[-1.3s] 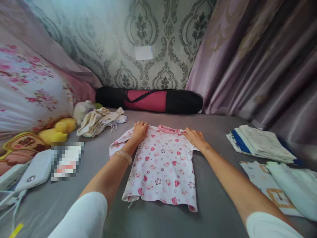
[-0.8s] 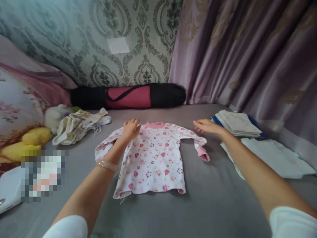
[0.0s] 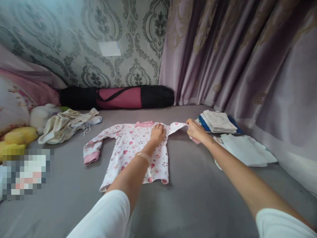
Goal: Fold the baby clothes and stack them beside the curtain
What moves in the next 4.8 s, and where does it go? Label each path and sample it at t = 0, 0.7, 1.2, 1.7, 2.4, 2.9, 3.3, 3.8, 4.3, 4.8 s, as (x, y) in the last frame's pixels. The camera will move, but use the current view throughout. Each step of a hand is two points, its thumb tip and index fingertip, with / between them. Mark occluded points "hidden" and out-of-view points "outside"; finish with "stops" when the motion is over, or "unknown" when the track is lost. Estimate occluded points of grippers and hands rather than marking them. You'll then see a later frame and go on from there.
left hand: (164, 130)/(164, 126) (169, 133)/(167, 127) (164, 131)/(163, 128) (167, 132)/(165, 126) (132, 122)/(136, 119) (110, 129)/(110, 130) (111, 127)/(108, 127) (111, 130)/(112, 130) (100, 141)/(101, 141) (93, 127)/(85, 131)
right hand: (190, 130)/(186, 124) (204, 131)/(200, 132) (169, 128)/(171, 124) (168, 123)/(166, 123) (151, 127)/(156, 123) (150, 129)/(156, 122) (150, 129)/(156, 123) (129, 129)/(127, 128) (122, 133)/(126, 127) (121, 133)/(126, 125)

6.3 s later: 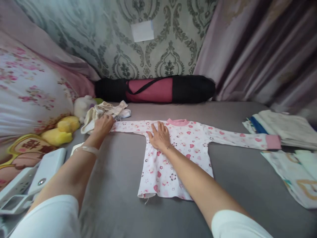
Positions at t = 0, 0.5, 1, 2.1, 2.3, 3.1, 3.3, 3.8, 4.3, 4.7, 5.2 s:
pink patterned long-sleeve baby shirt: (176, 153) (177, 156) (179, 158) (178, 162) (177, 161) (175, 157) (173, 155) (173, 155) (174, 155) (177, 158) (175, 157)
left hand: (113, 121)/(111, 120) (141, 152)/(134, 158) (153, 199)/(143, 174) (128, 193)/(136, 177) (129, 194)/(144, 182) (197, 144)/(203, 143) (207, 140)/(209, 136) (209, 138)/(207, 131) (209, 138)/(206, 131) (206, 137)/(205, 133) (141, 171)/(137, 169)
right hand: (148, 133)/(152, 124) (193, 135)/(189, 134) (211, 206)/(211, 183) (237, 206)/(216, 197) (232, 210)/(209, 203) (215, 184)/(217, 189) (215, 190)/(220, 199) (218, 193)/(215, 188) (224, 207)/(234, 231) (229, 201)/(256, 231) (186, 170)/(186, 154)

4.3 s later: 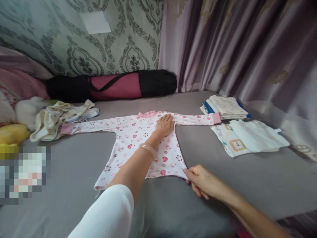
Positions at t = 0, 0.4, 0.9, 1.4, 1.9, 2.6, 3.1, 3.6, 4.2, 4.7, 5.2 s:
left hand: (174, 122)/(172, 117) (169, 121)/(169, 118) (111, 162)/(108, 162) (106, 160)/(104, 156) (139, 143)/(136, 133) (132, 114)/(135, 115) (136, 112)/(137, 114) (135, 113)/(134, 113) (137, 127)/(133, 120) (144, 161)/(141, 145) (140, 184)/(145, 165)
right hand: (182, 170)/(188, 184) (183, 164)/(197, 177) (153, 151)/(154, 139) (152, 151)/(154, 139) (145, 146)/(145, 134) (159, 112)/(157, 113) (156, 110)/(156, 111) (157, 113)/(157, 108) (158, 128)/(161, 119) (155, 159)/(151, 146) (157, 187)/(146, 173)

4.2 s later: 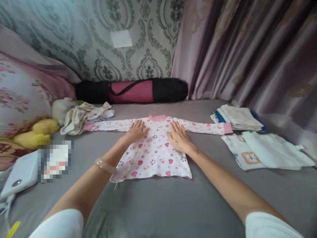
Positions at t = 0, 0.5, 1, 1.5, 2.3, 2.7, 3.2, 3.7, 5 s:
left hand: (148, 130)/(144, 123) (153, 163)/(151, 147) (148, 184)/(154, 167) (154, 159)/(156, 153) (169, 130)/(170, 131) (156, 102)/(162, 113) (148, 104)/(147, 105) (140, 123)/(140, 124) (137, 124)/(139, 120)
right hand: (167, 133)/(170, 124) (164, 162)/(160, 150) (165, 189)/(155, 174) (210, 136)/(205, 139) (215, 114)/(212, 115) (159, 125)/(155, 123) (165, 131)/(169, 127) (164, 131)/(169, 132) (178, 117)/(176, 119)

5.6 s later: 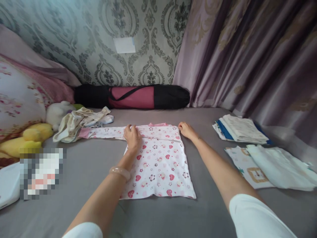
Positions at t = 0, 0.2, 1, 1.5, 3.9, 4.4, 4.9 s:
left hand: (136, 130)/(137, 126) (149, 132)/(150, 126) (151, 135)/(150, 128) (138, 136)/(136, 128) (81, 117)/(82, 121) (90, 90)/(97, 97) (149, 109)/(147, 116)
right hand: (180, 127)/(178, 127) (169, 129)/(166, 124) (168, 138)/(175, 130) (165, 138)/(167, 131) (131, 136)/(134, 129) (139, 128)/(137, 127) (165, 113)/(149, 123)

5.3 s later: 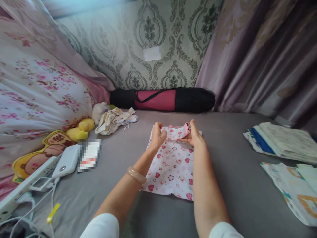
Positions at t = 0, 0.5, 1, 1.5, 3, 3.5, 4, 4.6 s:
left hand: (164, 131)/(164, 127) (152, 140)/(154, 135) (155, 139)/(158, 137) (156, 140)/(158, 139) (154, 134)/(156, 135) (166, 133)/(163, 128) (166, 133)/(163, 128) (171, 137)/(169, 129)
right hand: (192, 119)/(178, 128) (190, 134)/(189, 133) (195, 137)/(195, 134) (173, 124)/(171, 126) (171, 124)/(168, 123) (170, 136)/(170, 132) (177, 140)/(185, 134) (180, 142)/(178, 134)

